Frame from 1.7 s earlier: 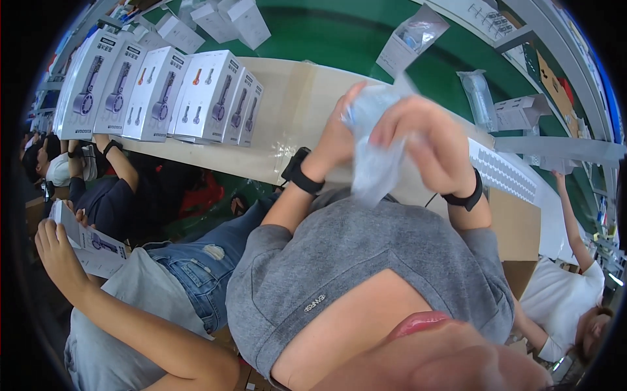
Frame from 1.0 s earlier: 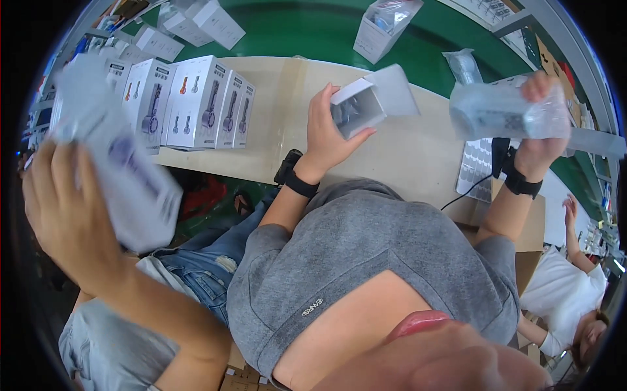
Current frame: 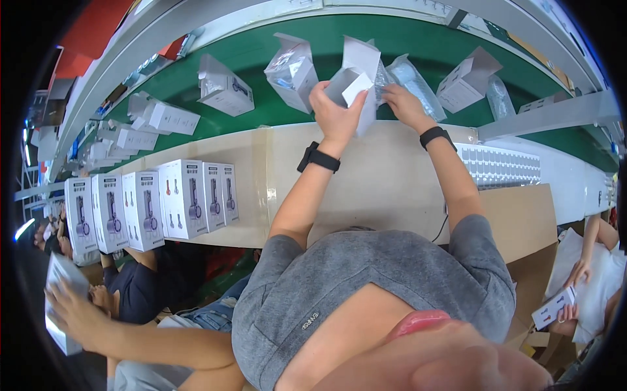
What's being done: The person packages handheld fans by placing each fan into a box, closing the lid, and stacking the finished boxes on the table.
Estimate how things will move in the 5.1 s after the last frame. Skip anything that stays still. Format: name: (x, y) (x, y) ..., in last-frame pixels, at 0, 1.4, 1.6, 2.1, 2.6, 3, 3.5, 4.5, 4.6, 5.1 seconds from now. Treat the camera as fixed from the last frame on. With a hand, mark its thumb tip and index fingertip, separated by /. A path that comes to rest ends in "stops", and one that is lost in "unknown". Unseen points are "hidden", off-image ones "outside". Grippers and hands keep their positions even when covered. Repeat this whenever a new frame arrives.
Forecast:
white fan box: (355, 90) (316, 78) stops
plastic-wrapped blue handheld fan: (382, 83) (349, 90) stops
white fan box: (183, 198) (183, 198) (183, 198) (229, 134) (342, 153) (357, 178) (347, 152) (369, 161) (366, 155) (394, 173)
left hand: (365, 95)/(327, 81) (346, 172)/(343, 156) (236, 165)/(203, 168) (242, 142)/(207, 159) (354, 169)/(327, 130) (347, 181)/(342, 131) (358, 171)/(364, 134) (354, 183)/(362, 143) (362, 180)/(362, 137) (389, 193)/(380, 150)
right hand: (389, 101)/(386, 96) (404, 170)/(396, 157) (443, 177)/(431, 166) (393, 169)/(383, 162) (344, 185)/(358, 126) (374, 192)/(357, 139) (383, 157)/(373, 128) (409, 173)/(398, 143) (419, 170)/(411, 137) (414, 138)/(407, 131)

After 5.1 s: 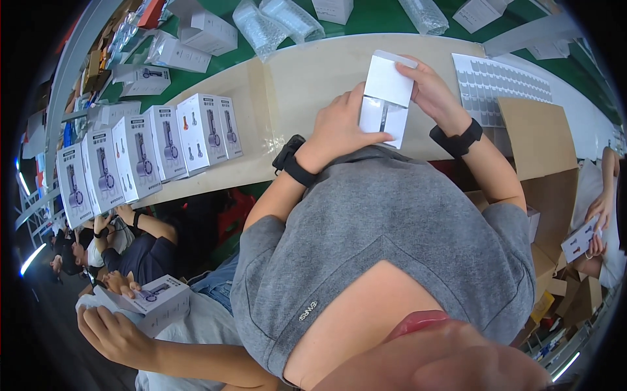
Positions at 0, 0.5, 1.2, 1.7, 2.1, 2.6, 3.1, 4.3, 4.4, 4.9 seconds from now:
white fan box: (384, 109) (377, 95) (385, 87) (384, 106) (386, 102) (394, 103) (387, 103) (376, 121) (373, 108) (385, 100)
plastic-wrapped blue handheld fan: hidden (380, 100) (380, 100) (385, 116) (387, 112) (394, 109) (401, 113) (354, 115) (359, 104) (389, 96)
left hand: (387, 133)/(364, 84) (347, 95)/(345, 89) (372, 97)/(378, 86) (371, 122)/(371, 122) (369, 110)/(376, 100) (383, 114)/(391, 96) (385, 132)/(390, 106) (352, 124)/(354, 98) (364, 123)/(362, 95) (376, 102)/(345, 59)
right hand: (401, 61)/(391, 55) (407, 123)/(396, 113) (398, 97)/(395, 89) (412, 122)/(408, 113) (417, 123)/(411, 116) (417, 121)/(413, 115) (414, 113)/(415, 106) (391, 113)/(392, 105) (392, 110)/(398, 94) (386, 113)/(390, 83)

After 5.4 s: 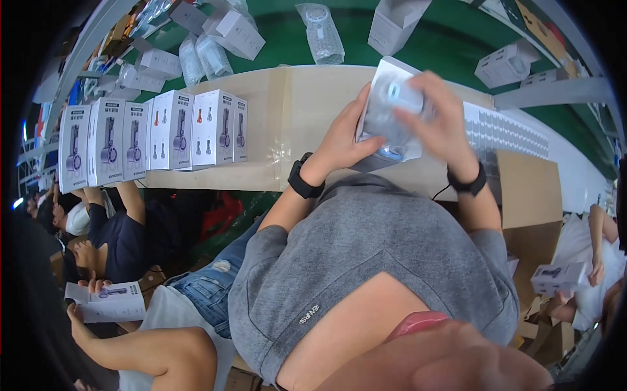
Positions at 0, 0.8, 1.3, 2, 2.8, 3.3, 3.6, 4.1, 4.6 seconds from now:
white fan box: (387, 122) (417, 88) outside (441, 33) stops
plastic-wrapped blue handheld fan: (397, 109) (527, 64) (497, 32) (462, 64) stops
white fan box: (214, 127) (214, 127) (214, 127) (214, 127) (345, 115) (390, 108) (419, 151) (405, 117) (402, 119)
left hand: (384, 147)/(370, 83) (419, 117)/(407, 62) (483, 27)/outside (255, 114)/(216, 132) (334, 117)/(316, 82) (404, 143)/(403, 82) (403, 180)/(443, 114) (416, 142)/(453, 118) (412, 145)/(451, 120)
right hand: (399, 110)/(409, 86) (584, 80)/(581, 72) (488, 52)/(503, 45) (411, 144)/(406, 131) (350, 138)/(350, 72) (417, 156)/(453, 91) (437, 171)/(443, 123) (453, 151)/(455, 117) (444, 151)/(447, 118)

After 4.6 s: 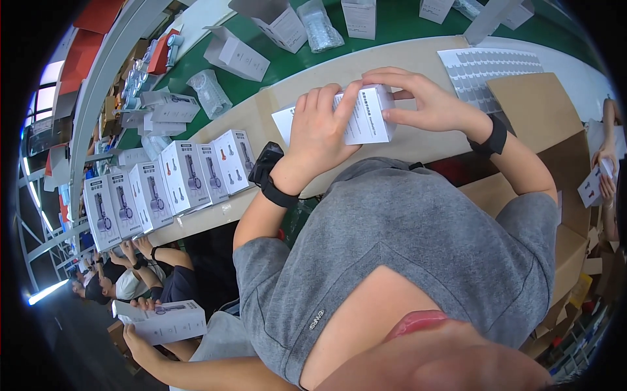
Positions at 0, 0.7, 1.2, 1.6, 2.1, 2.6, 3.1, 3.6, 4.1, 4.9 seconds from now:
white fan box: (338, 115) (352, 115) (379, 101) (365, 106) (378, 106) (389, 105) (373, 103) (368, 100) (344, 102) (292, 15)
left hand: (361, 133)/(363, 83) (369, 150)/(337, 100) (377, 102)/(362, 98) (348, 101)/(347, 106) (373, 126)/(373, 107) (385, 126)/(383, 114) (371, 117)/(370, 111) (356, 130)/(354, 107) (359, 135)/(346, 112) (221, 166)/(194, 173)
right hand: (388, 114)/(363, 83) (398, 117)/(383, 68) (412, 63)/(415, 48) (416, 140)/(406, 132) (396, 123)/(385, 113) (411, 120)/(409, 117) (404, 124)/(399, 120) (399, 123)/(393, 118) (373, 134)/(357, 94) (297, 40)/(305, 12)

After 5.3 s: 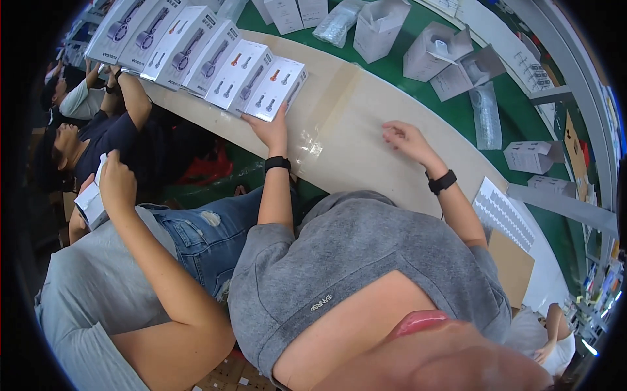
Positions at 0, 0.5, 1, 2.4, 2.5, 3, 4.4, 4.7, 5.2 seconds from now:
white fan box: (274, 88) (363, 151) (404, 137) (415, 159) (415, 160) (415, 162) (436, 164) (448, 160) (459, 168)
left hand: (286, 104)/(251, 106) (367, 176)/(363, 119) (411, 172)/(399, 116) (420, 177)/(456, 162) (419, 179)/(456, 163) (417, 180)/(452, 162) (416, 138)/(411, 133) (424, 168)/(430, 155) (416, 169)/(417, 167)
right hand: (390, 131)/(388, 126) (371, 175)/(382, 124) (424, 183)/(461, 132) (447, 183)/(454, 153) (445, 183)/(450, 154) (437, 180)/(443, 152) (431, 198)/(433, 190) (437, 177)/(436, 168) (436, 164)/(438, 164)

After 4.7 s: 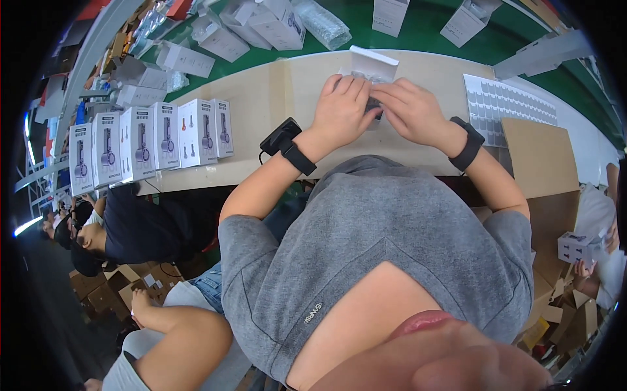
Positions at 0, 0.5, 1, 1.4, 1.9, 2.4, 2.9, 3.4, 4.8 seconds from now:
white fan box: (370, 86) (395, 82) (355, 73) (346, 96) (344, 55) (398, 7) (310, 14) stops
white fan box: (198, 133) (198, 133) (198, 133) (198, 133) (198, 133) (198, 133) (227, 131) (339, 120) (398, 127)
left hand: (376, 109)/(372, 92) (368, 115)/(367, 113) (384, 113)/(383, 106) (408, 147)/(418, 106) (395, 90)/(350, 32) (208, 147)/(188, 173) (233, 144)/(197, 144) (327, 148)/(305, 68) (406, 147)/(396, 89)
right hand: (393, 110)/(384, 102) (389, 97)/(394, 95) (408, 107)/(416, 97) (432, 129)/(439, 108) (399, 93)/(413, 37) (393, 27)/(410, 16) (379, 106)/(374, 75) (372, 138)/(352, 74) (401, 122)/(401, 104)

